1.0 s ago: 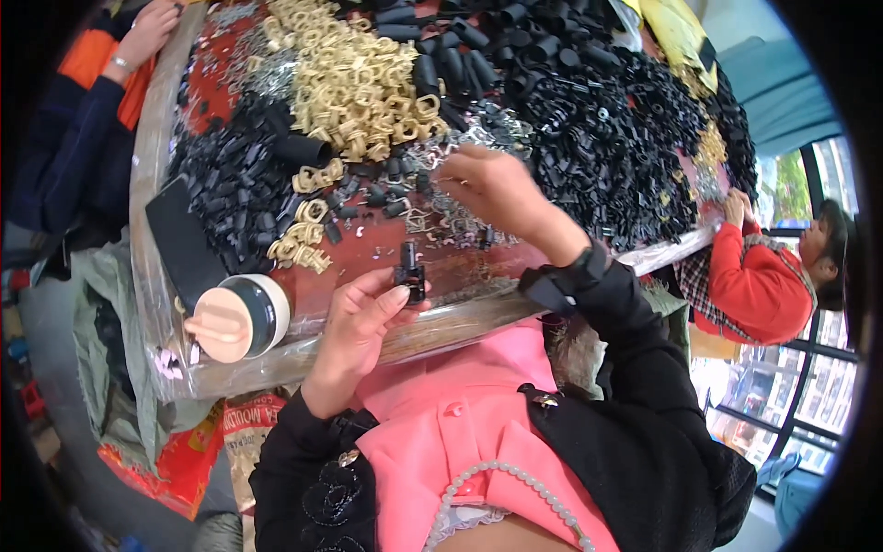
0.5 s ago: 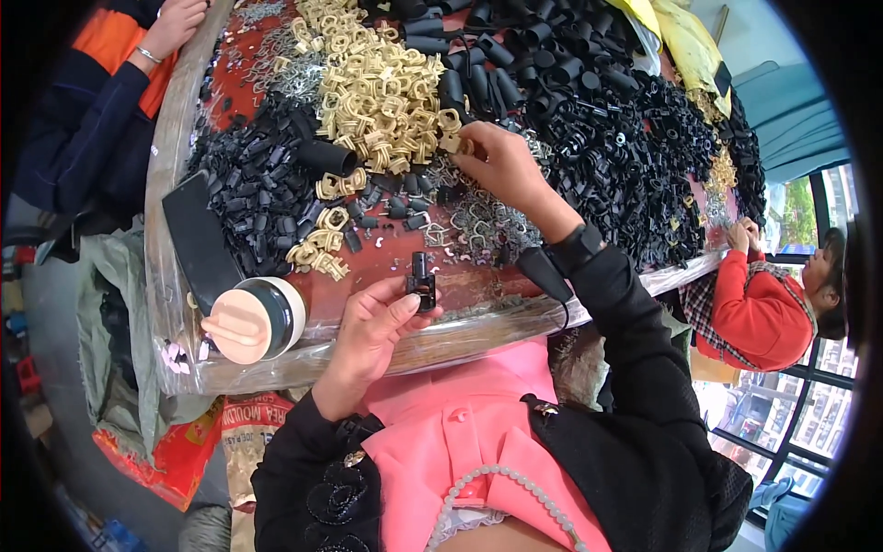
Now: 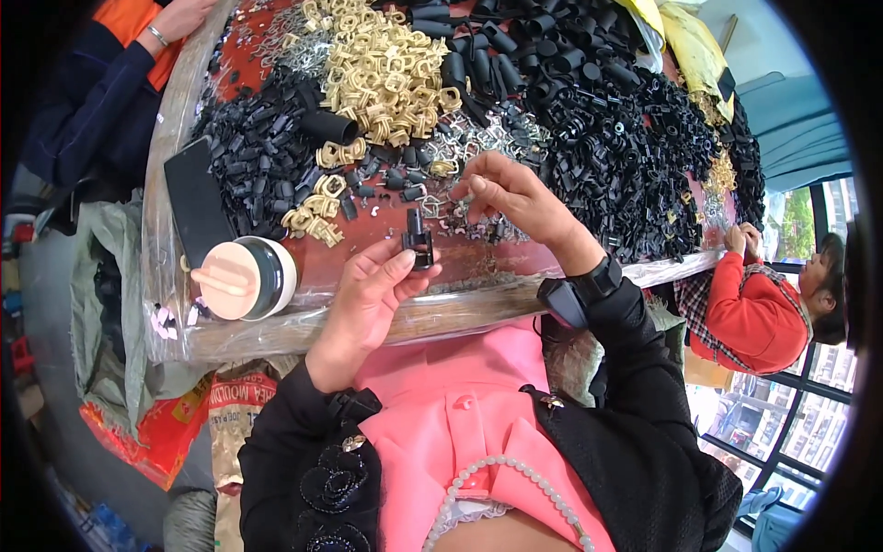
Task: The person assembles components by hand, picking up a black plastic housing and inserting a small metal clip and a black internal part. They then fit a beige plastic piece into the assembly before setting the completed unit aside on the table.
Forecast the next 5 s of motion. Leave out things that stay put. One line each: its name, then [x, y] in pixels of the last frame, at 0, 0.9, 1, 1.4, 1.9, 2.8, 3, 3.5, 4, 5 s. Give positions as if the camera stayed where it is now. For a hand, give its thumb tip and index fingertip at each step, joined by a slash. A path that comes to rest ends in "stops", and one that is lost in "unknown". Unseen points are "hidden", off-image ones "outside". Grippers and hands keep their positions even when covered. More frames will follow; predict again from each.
black plastic housing with stem: [417, 241] [455, 252] [455, 255] [457, 253] [463, 263] [391, 238] [400, 235] [457, 259] [451, 246] [487, 264]
beige plastic piece: [460, 158] [469, 256] [465, 259] [468, 257] [466, 262] [394, 246] [405, 242] hidden hidden [476, 265]
small black plastic cap: hidden hidden hidden hidden hidden hidden [428, 217] [463, 259] [461, 234] hidden
black cylindrical outer shell: hidden hidden hidden hidden hidden [488, 72] [488, 72] [488, 72] [506, 73] [529, 263]
left hand: [406, 253]/[422, 243] [438, 262]/[454, 248] [441, 267]/[455, 253] [439, 259]/[454, 253] [446, 267]/[460, 263] [386, 250]/[399, 242] [396, 248]/[406, 233] [444, 261]/[462, 252] [439, 250]/[453, 252] [470, 261]/[479, 245]
right hand: [472, 185]/[466, 186] [482, 241]/[472, 248] [476, 247]/[469, 253] [482, 238]/[482, 248] [473, 248]/[482, 259] [414, 200]/[411, 185] [430, 226]/[419, 204] [465, 273]/[464, 244] [513, 83]/[519, 63] [554, 275]/[519, 231]

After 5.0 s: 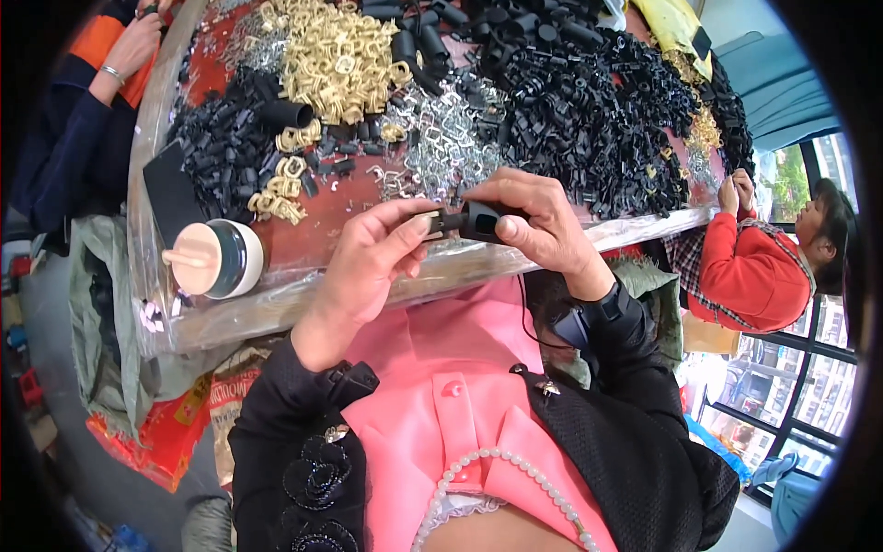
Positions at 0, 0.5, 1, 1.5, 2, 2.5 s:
black cylindrical outer shell: [491, 222] [483, 230] [475, 242] [466, 260] [453, 257] [455, 257]
left hand: [421, 220]/[434, 206] [436, 221]/[441, 210] [438, 227]/[442, 221] [435, 231]/[439, 229] [455, 257]/[454, 225] [445, 249]/[446, 214]
right hand: [504, 221]/[472, 187] [515, 189]/[470, 180] [527, 191]/[470, 195] [512, 252]/[445, 208] [460, 306]/[443, 199] [483, 241]/[442, 202]

